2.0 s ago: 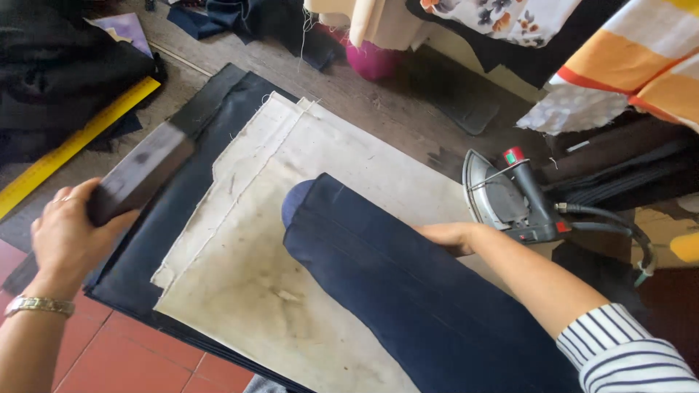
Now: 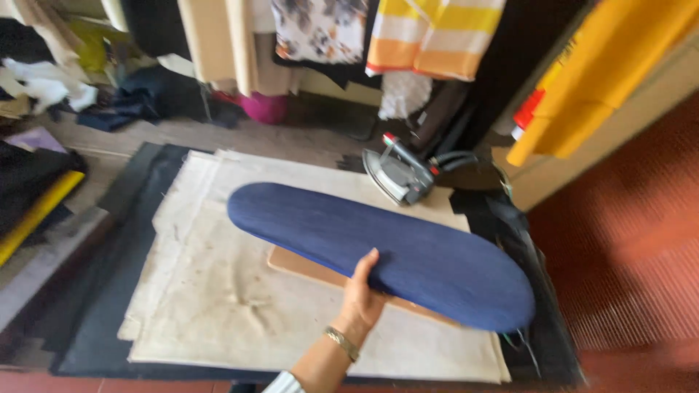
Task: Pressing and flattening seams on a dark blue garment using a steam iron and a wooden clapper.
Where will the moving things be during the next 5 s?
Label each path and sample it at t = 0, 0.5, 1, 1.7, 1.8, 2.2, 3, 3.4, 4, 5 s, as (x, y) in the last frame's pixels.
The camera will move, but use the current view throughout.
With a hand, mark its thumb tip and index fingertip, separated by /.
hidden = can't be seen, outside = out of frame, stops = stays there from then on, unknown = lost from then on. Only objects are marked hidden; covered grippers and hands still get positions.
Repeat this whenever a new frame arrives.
blue padded sleeve board: (382, 253) (226, 167) (167, 107) (188, 118) stops
dark blue garment: hidden hidden (394, 273) (447, 307) (426, 324) (311, 355) (307, 257) (313, 272) (300, 282) (295, 286)
left hand: (374, 250)/(374, 249) (224, 166)/(228, 167) (132, 96)/(142, 100) (344, 297)/(358, 307) (305, 310)/(302, 307) (145, 333)/(146, 322) (227, 192)/(226, 212) (230, 247)/(222, 258) (200, 262)/(200, 274) (225, 231)/(221, 211)

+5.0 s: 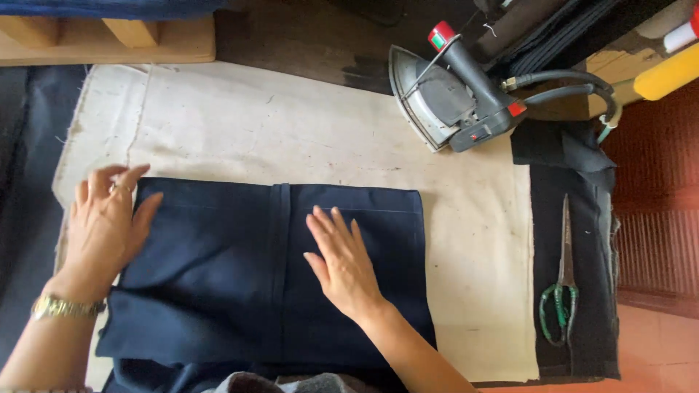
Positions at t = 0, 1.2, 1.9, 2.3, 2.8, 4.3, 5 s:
left hand: (158, 202)/(145, 167) (190, 187)/(204, 189) (392, 249)/(409, 217) (395, 249)/(409, 216) (395, 248)/(410, 215) (395, 246)/(408, 216) (343, 208)/(344, 194)
right hand: (307, 254)/(308, 218) (432, 186)/(429, 180) (419, 192)/(418, 187) (413, 200)/(414, 191) (416, 200)/(414, 197) (417, 210)/(420, 208) (416, 211)/(419, 209)

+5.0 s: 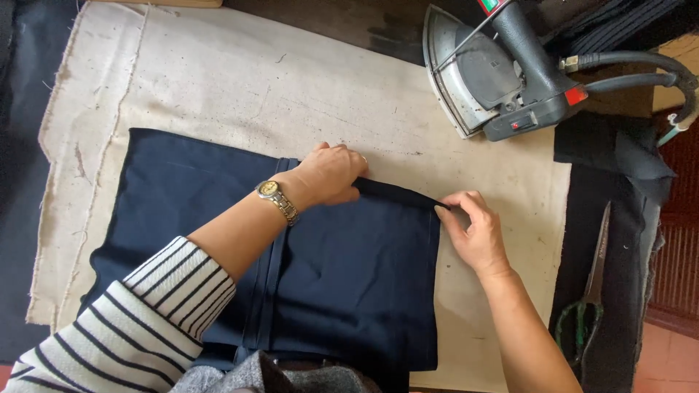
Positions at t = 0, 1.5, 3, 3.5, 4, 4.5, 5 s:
steam iron with red knob: (497, 74) (497, 74) (516, 252) (494, 248) (441, 225) (432, 222) (436, 219)
left hand: (356, 195)/(359, 178) (401, 268)/(411, 217) (368, 272)/(416, 214) (396, 269)/(396, 211) (366, 252)/(349, 215) (244, 183)/(262, 167) (228, 167)/(232, 166)
right hand: (437, 207)/(442, 205) (426, 235)/(434, 219) (522, 243)/(536, 248) (490, 249)/(519, 258) (434, 229)/(477, 233) (439, 241)/(463, 213) (440, 232)/(456, 205)

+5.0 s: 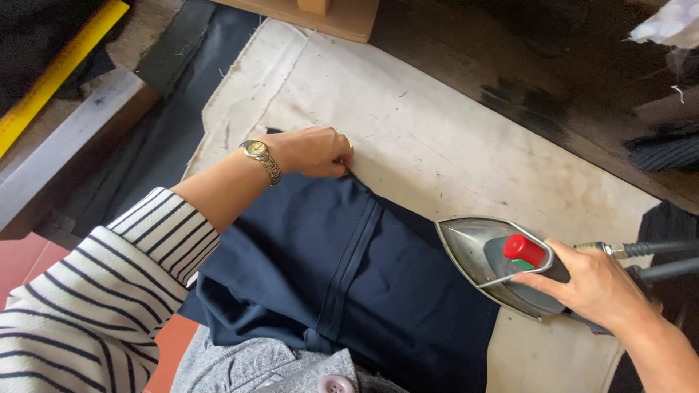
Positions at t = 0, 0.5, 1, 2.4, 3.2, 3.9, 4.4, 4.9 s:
steam iron with red knob: (511, 267) (512, 266) (512, 267) (509, 266) (504, 260) (423, 220) (411, 214) (407, 216)
left hand: (340, 170)/(341, 170) (328, 178)/(335, 166) (327, 177)/(335, 165) (318, 176)/(332, 176) (360, 234)/(382, 198) (335, 213)/(337, 187) (272, 173)/(275, 169) (267, 138)/(281, 135)
right hand: (517, 280)/(538, 259) (519, 282)/(532, 254) (520, 282)/(535, 255) (514, 279)/(543, 270) (504, 262)/(525, 258) (410, 222)/(452, 223) (394, 212)/(439, 217) (393, 211)/(424, 215)

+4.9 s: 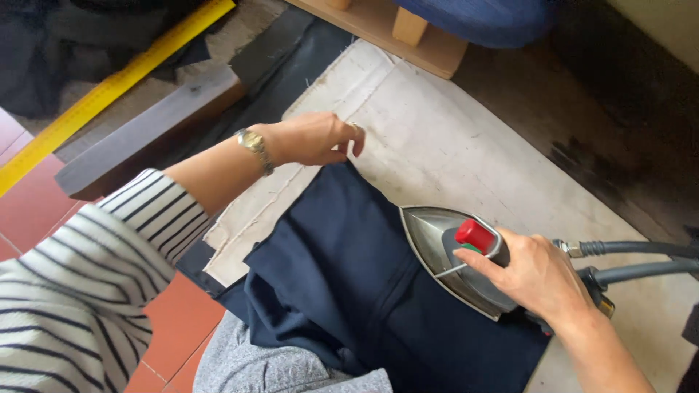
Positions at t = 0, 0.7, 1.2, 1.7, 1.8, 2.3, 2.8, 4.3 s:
left hand: (342, 155)/(354, 154) (343, 153)/(356, 148) (340, 155)/(345, 147) (335, 155)/(342, 147) (337, 156)/(343, 147) (336, 157)/(341, 149) (329, 159)/(322, 160) (325, 164)/(319, 162)

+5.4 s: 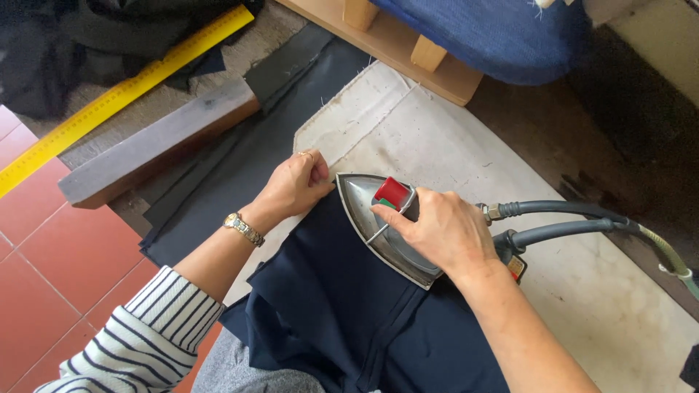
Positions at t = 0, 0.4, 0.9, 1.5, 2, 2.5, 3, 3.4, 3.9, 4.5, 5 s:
dark wooden clapper: (161, 143) (161, 143) (158, 142) (177, 162) (181, 167) (182, 168) (199, 192) (205, 189) (364, 211) (378, 220) (434, 264)
steam iron with red knob: (402, 227) (396, 221) (398, 224) (398, 226) (396, 227) (396, 228) (402, 232) (447, 271) (560, 358) (667, 388) (668, 378)
left hand: (330, 191)/(321, 179) (297, 168)/(298, 158) (183, 120)/(171, 120) (213, 162)/(190, 136) (203, 160)/(193, 138) (205, 162)/(190, 143) (228, 197)/(206, 166) (226, 203)/(202, 165) (373, 244)/(397, 203) (374, 241)/(398, 208) (430, 285)/(456, 253)
right hand: (378, 209)/(419, 227) (368, 199)/(409, 218) (365, 202)/(416, 218) (365, 206)/(416, 218) (365, 206)/(415, 215) (366, 205)/(414, 215) (366, 206)/(418, 223) (412, 243)/(462, 261) (550, 338)/(574, 366) (684, 335)/outside (683, 322)/outside

